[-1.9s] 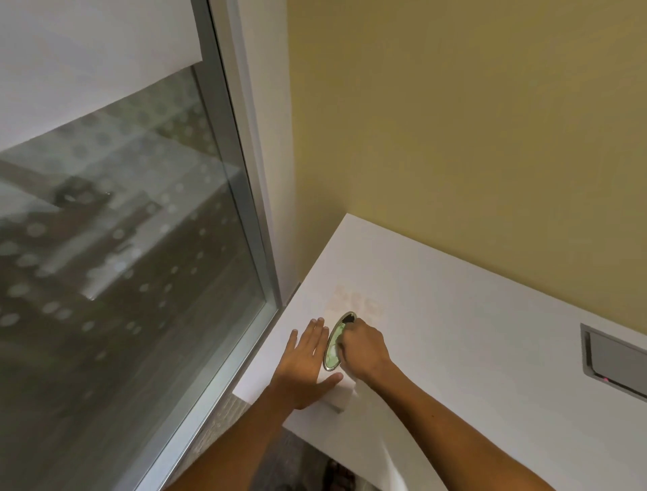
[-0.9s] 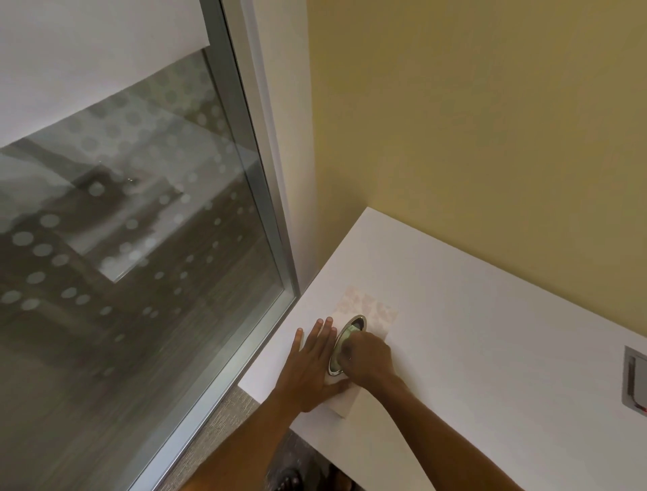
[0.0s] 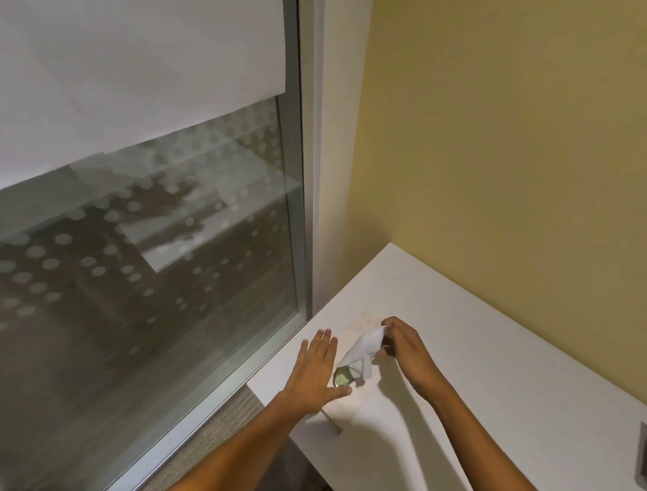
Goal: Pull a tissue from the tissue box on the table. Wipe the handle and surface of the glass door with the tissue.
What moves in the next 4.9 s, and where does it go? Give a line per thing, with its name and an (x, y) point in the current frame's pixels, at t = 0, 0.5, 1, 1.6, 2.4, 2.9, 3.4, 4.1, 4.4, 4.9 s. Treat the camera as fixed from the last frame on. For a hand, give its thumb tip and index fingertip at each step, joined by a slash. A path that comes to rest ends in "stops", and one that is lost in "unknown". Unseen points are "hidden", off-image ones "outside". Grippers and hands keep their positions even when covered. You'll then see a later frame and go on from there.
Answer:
white paper tissue: (364, 348) (329, 359) (205, 437) outside hidden hidden hidden hidden hidden hidden
left hand: (353, 383)/(336, 333) (323, 387)/(315, 367) (159, 446)/(164, 457) outside unknown
right hand: (388, 330)/(382, 342) (352, 328)/(339, 336) (222, 391)/(220, 400) outside unknown

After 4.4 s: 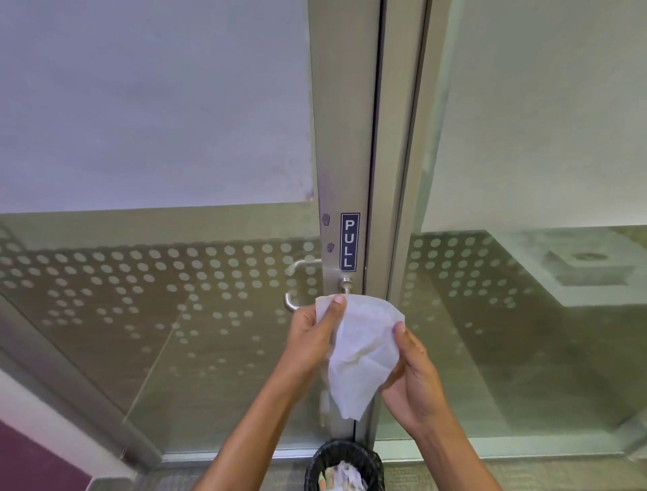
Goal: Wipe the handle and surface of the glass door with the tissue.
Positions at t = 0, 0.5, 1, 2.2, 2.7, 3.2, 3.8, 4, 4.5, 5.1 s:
white paper tissue: (359, 349) (380, 296) (353, 241) (333, 252) (333, 240) (342, 224) (334, 254) (338, 232) (347, 215) (334, 251)
left hand: (339, 297)/(355, 319) (335, 242)/(332, 257) (278, 137)/(269, 73) (279, 137)/(273, 69) stops
right hand: (391, 326)/(358, 314) (419, 274)/(391, 266) (324, 235)/(318, 228) (276, 224)/(324, 234) (270, 213)/(327, 215) (264, 222)/(324, 211) (262, 235)/(317, 238) (262, 225)/(328, 214) (307, 230)/(321, 212) (338, 270)/(320, 255)

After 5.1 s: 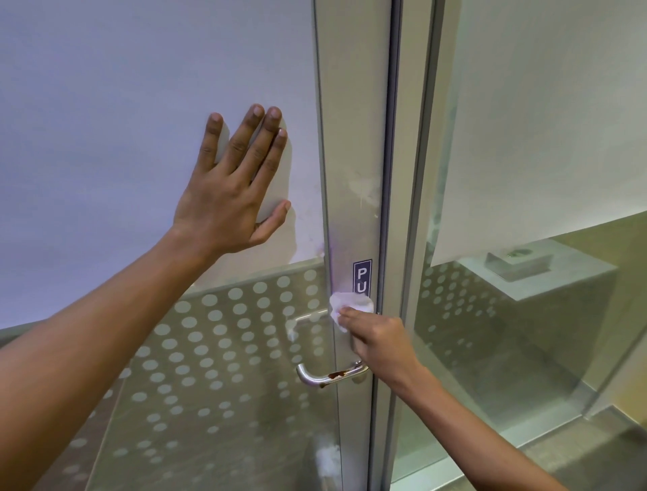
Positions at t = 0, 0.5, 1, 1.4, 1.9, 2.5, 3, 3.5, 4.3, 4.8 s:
white paper tissue: (351, 306) (346, 289) (339, 279) (339, 283) (338, 260) (341, 306) (348, 259) (335, 271) (351, 250) (337, 267)
right hand: (360, 325)/(337, 314) (367, 272)/(351, 264) (341, 257)/(334, 242) (349, 253)/(337, 246) (341, 272)/(335, 257) (343, 310)/(338, 309) (356, 248)/(344, 245) (341, 274)/(334, 273) (363, 242)/(349, 231) (341, 275)/(335, 269)

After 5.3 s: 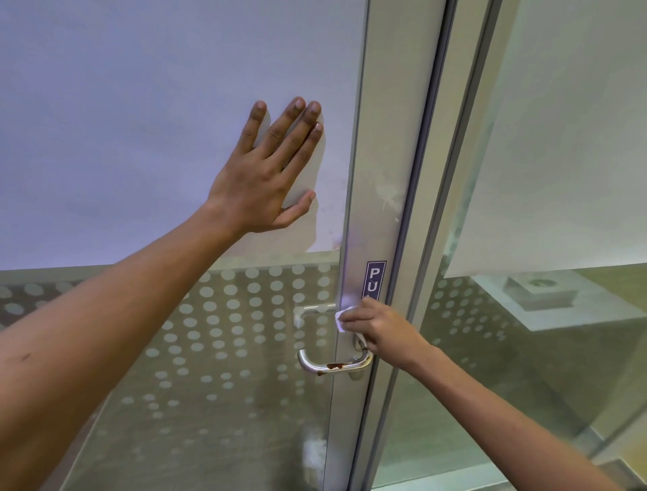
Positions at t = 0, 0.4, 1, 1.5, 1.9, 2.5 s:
white paper tissue: (345, 318) (399, 314) (404, 351) (361, 333) (355, 340) (352, 349)
left hand: (312, 183)/(313, 113) (312, 183)/(315, 114) (326, 214)/(328, 151) stops
right hand: (361, 326)/(343, 323) (395, 322)/(391, 293) (408, 371)/(394, 344) (372, 336)/(372, 350) (360, 345)/(373, 345) (348, 335)/(371, 348)

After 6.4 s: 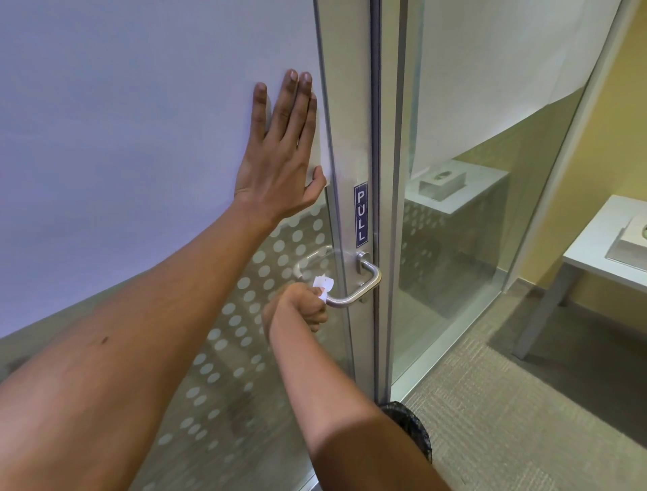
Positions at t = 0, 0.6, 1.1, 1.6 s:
white paper tissue: (322, 286) (349, 361) (361, 340) (390, 362)
left hand: (322, 161)/(310, 85) (321, 159)/(311, 84) (329, 249)/(307, 196) (366, 358)/(332, 321)
right hand: (318, 291)/(308, 298) (352, 361)/(346, 363) (365, 336)/(359, 340) (391, 360)/(392, 366)

